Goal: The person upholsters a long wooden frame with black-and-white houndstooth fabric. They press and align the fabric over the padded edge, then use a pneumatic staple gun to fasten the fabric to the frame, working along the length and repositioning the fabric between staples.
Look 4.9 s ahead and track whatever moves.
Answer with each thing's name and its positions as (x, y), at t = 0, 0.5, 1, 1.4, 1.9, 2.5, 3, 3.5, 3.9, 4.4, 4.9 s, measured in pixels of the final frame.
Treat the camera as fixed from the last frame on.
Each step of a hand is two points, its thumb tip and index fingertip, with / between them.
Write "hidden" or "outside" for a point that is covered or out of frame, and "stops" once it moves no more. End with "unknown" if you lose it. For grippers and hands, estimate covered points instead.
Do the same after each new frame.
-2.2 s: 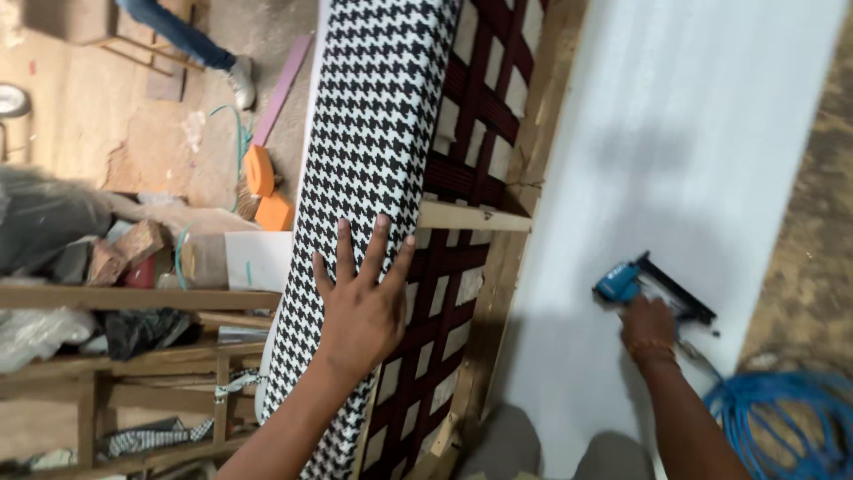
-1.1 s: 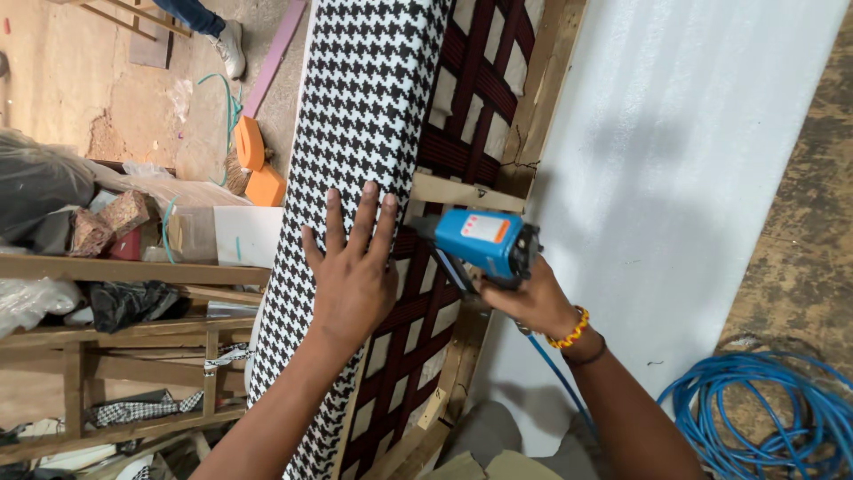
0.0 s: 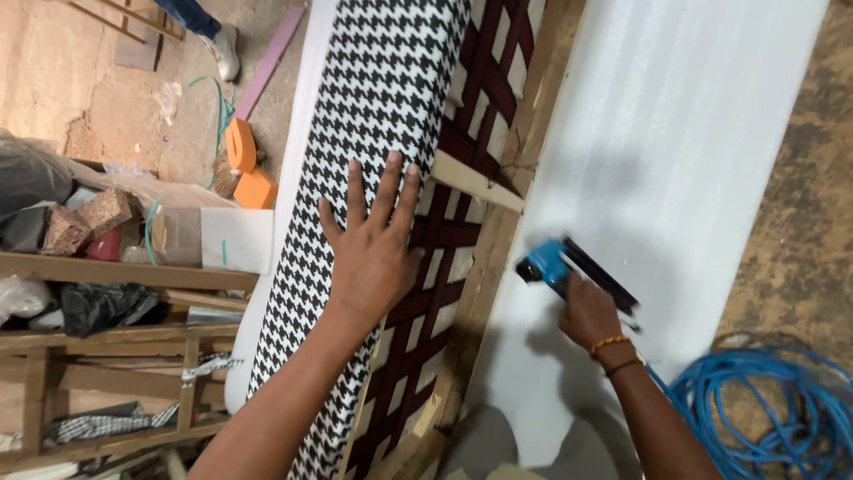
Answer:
blue pneumatic staple gun: (566, 273) (580, 351) stops
black-and-white houndstooth fabric: (363, 200) (366, 237) (403, 219) (413, 225) (440, 213) (410, 222) (421, 203) (412, 223) (413, 230) (439, 242) (415, 265)
left hand: (410, 253)/(411, 170) (340, 237)/(331, 176) (334, 228)/(362, 191) (325, 209)/(352, 165) (282, 183)/(302, 136) (308, 200)/(320, 145) (386, 254)/(377, 190) (404, 326)/(404, 256) (399, 310)/(399, 243) (282, 226)/(267, 175) (339, 234)/(356, 193)
right hand: (567, 299)/(568, 271) (527, 307)/(532, 303) (452, 262)/(453, 273) (490, 232)/(472, 240) (511, 223)/(504, 258) (514, 231)/(495, 251) (519, 232)/(500, 247) (515, 236)/(497, 254) (513, 231)/(500, 247) (509, 242)/(490, 248) (499, 245)/(484, 248)

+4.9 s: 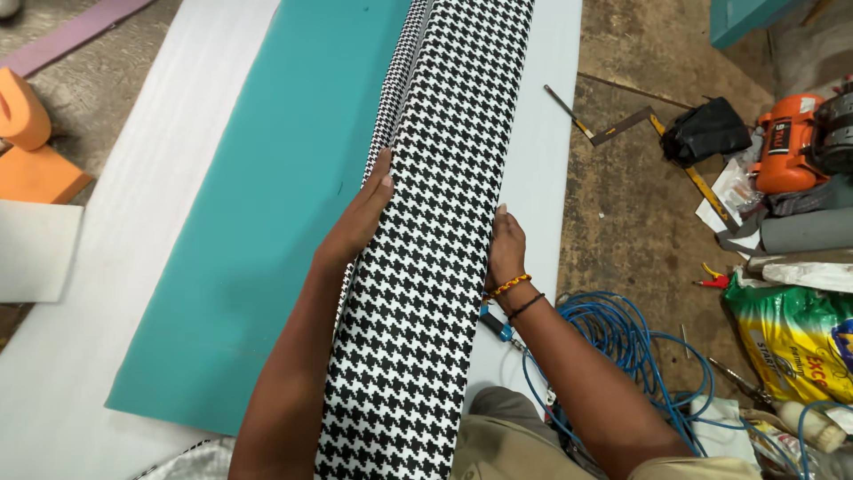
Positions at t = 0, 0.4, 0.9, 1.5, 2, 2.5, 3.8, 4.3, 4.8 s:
blue pneumatic staple gun: (493, 321) (493, 321) (493, 321) (493, 321) (493, 321) (493, 321) (488, 311) (488, 290) (490, 246)
black-and-white houndstooth fabric: (433, 220) (437, 209) (437, 209) (431, 211) (414, 207) (405, 196) (410, 186) (405, 200) (413, 205)
left hand: (388, 178)/(384, 151) (398, 189)/(384, 153) (390, 180)/(377, 149) (424, 184)/(405, 144) (459, 242)/(463, 208) (408, 198)/(395, 158) (431, 251)/(437, 204) (429, 257)/(439, 200) (429, 247)/(454, 193)
right hand: (503, 203)/(480, 211) (503, 200)/(478, 210) (502, 206)/(480, 211) (493, 205)/(476, 222) (470, 218)/(449, 217) (455, 221)/(430, 226) (479, 330)/(484, 322) (477, 309)/(478, 302) (479, 283)/(474, 264)

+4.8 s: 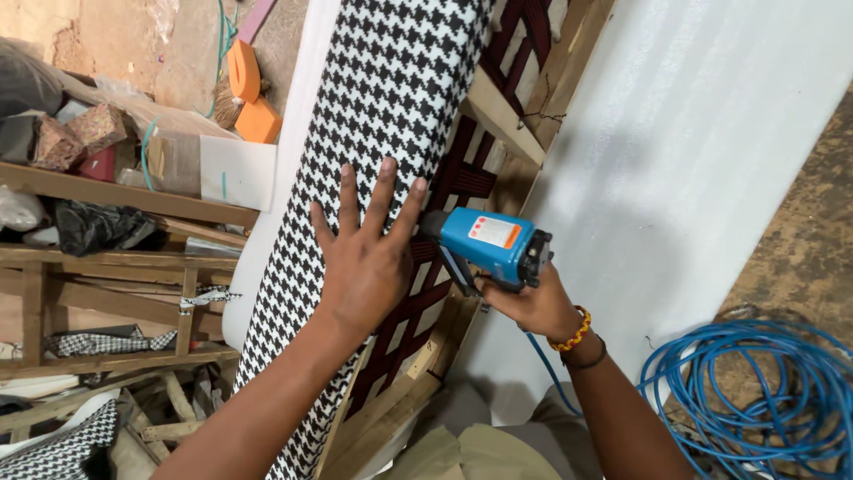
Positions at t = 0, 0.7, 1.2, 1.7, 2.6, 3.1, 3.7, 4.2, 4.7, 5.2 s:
blue pneumatic staple gun: (485, 251) (515, 255) (589, 309) stops
black-and-white houndstooth fabric: (360, 200) (361, 211) (297, 312) (300, 334) (397, 263) (408, 256) (403, 235) (407, 222) (413, 202) (427, 222)
left hand: (395, 245)/(422, 181) (389, 243)/(424, 177) (407, 239)/(421, 190) (428, 215)/(443, 165) (320, 249)/(357, 214) (334, 221)/(364, 184) (317, 237)/(352, 197) (328, 232)/(356, 192) (330, 217)/(358, 178) (289, 190)/(297, 139)
right hand: (485, 287)/(483, 262) (531, 288)/(540, 260) (594, 326)/(584, 317) (503, 313)/(505, 304) (459, 252)/(457, 259) (563, 301)/(552, 323) (489, 234)/(479, 236) (483, 218)/(471, 218) (495, 212)/(478, 228) (499, 227)/(480, 239)

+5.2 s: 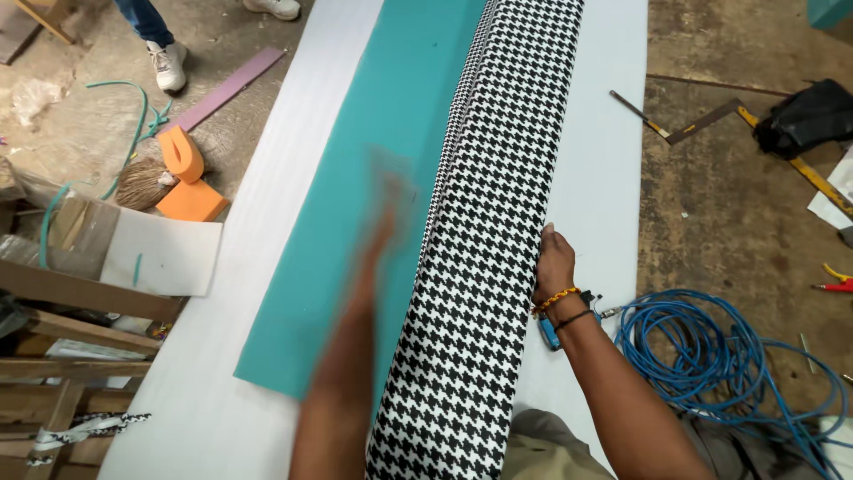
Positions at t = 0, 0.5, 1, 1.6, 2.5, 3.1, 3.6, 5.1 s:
blue pneumatic staple gun: (557, 324) (557, 324) (557, 324) (557, 324) (562, 326) (550, 329) (536, 279) (561, 342)
black-and-white houndstooth fabric: (482, 233) (493, 230) (487, 234) (473, 227) (466, 211) (455, 218) (454, 226) (460, 253)
left hand: (420, 185)/(406, 156) (459, 205)/(448, 171) (539, 249)/(534, 214) (527, 250)/(529, 218) (491, 289)/(495, 248) (483, 300)/(481, 254) (484, 301)/(484, 246) (509, 298)/(503, 234)
right hand: (549, 222)/(532, 236) (552, 225)/(530, 229) (544, 229)/(523, 233) (527, 235)/(506, 235) (559, 337)/(558, 331) (551, 337)/(548, 334) (541, 303)/(535, 288) (519, 351)/(518, 348)

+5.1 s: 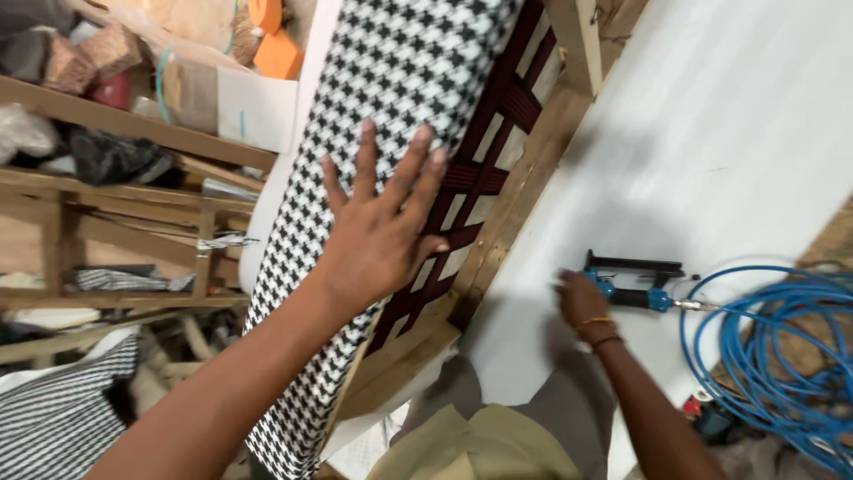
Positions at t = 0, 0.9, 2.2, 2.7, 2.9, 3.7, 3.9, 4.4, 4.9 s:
blue pneumatic staple gun: (629, 285) (629, 285) (629, 285) (629, 285) (629, 285) (624, 283) (625, 281) (532, 259) (504, 263)
black-and-white houndstooth fabric: (357, 180) (449, 172) (452, 179) (424, 192) (390, 207) (369, 178) (362, 202) (333, 253) (324, 257)
left hand: (446, 246)/(439, 153) (556, 198)/(553, 98) (523, 276)/(541, 229) (395, 135)/(390, 76) (422, 225)/(427, 170) (403, 274)/(412, 213) (405, 267)/(405, 199) (414, 256)/(425, 176) (405, 251)/(427, 173)
right hand: (554, 281)/(558, 276) (510, 228)/(496, 239) (518, 226)/(509, 202) (491, 220)/(468, 216) (464, 236)/(440, 233) (607, 286)/(615, 277) (615, 295)/(620, 282) (528, 272)/(533, 244) (492, 258)/(493, 240)

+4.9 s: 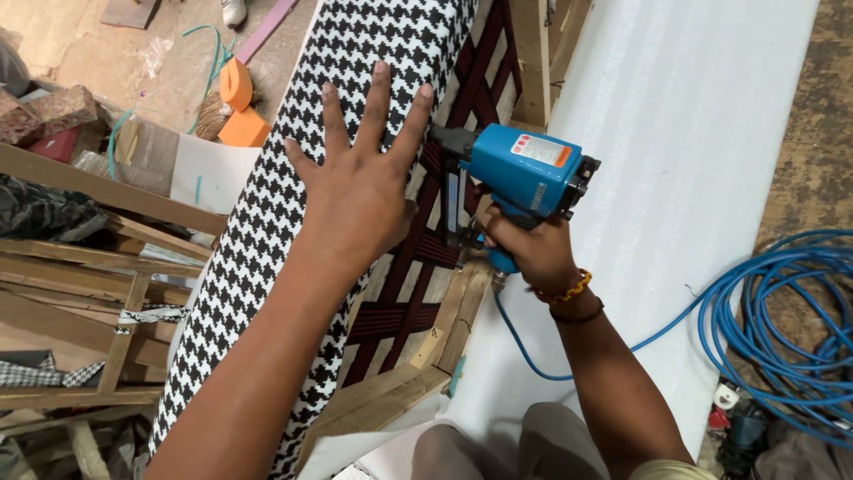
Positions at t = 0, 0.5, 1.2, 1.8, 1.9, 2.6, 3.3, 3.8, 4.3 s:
blue pneumatic staple gun: (512, 184) (492, 227) (562, 276) (574, 357) (572, 360) (583, 341) stops
black-and-white houndstooth fabric: (307, 200) (302, 208) (310, 207) (359, 106) (360, 107) (320, 263) (393, 204) (429, 183) (462, 173)
left hand: (399, 201)/(427, 90) (388, 205)/(426, 92) (393, 211)/(417, 102) (414, 270)/(398, 162) (418, 275)/(400, 167) (480, 187)/(446, 90) (254, 209)/(300, 177) (300, 152)/(349, 114) (296, 114)/(320, 62)
right hand: (488, 219)/(487, 201) (475, 258)/(474, 256) (558, 297)/(552, 286) (576, 376)/(570, 369) (570, 376)/(568, 372) (457, 248)/(451, 248) (469, 187)/(463, 204) (543, 139)/(520, 149) (545, 145)/(547, 135)

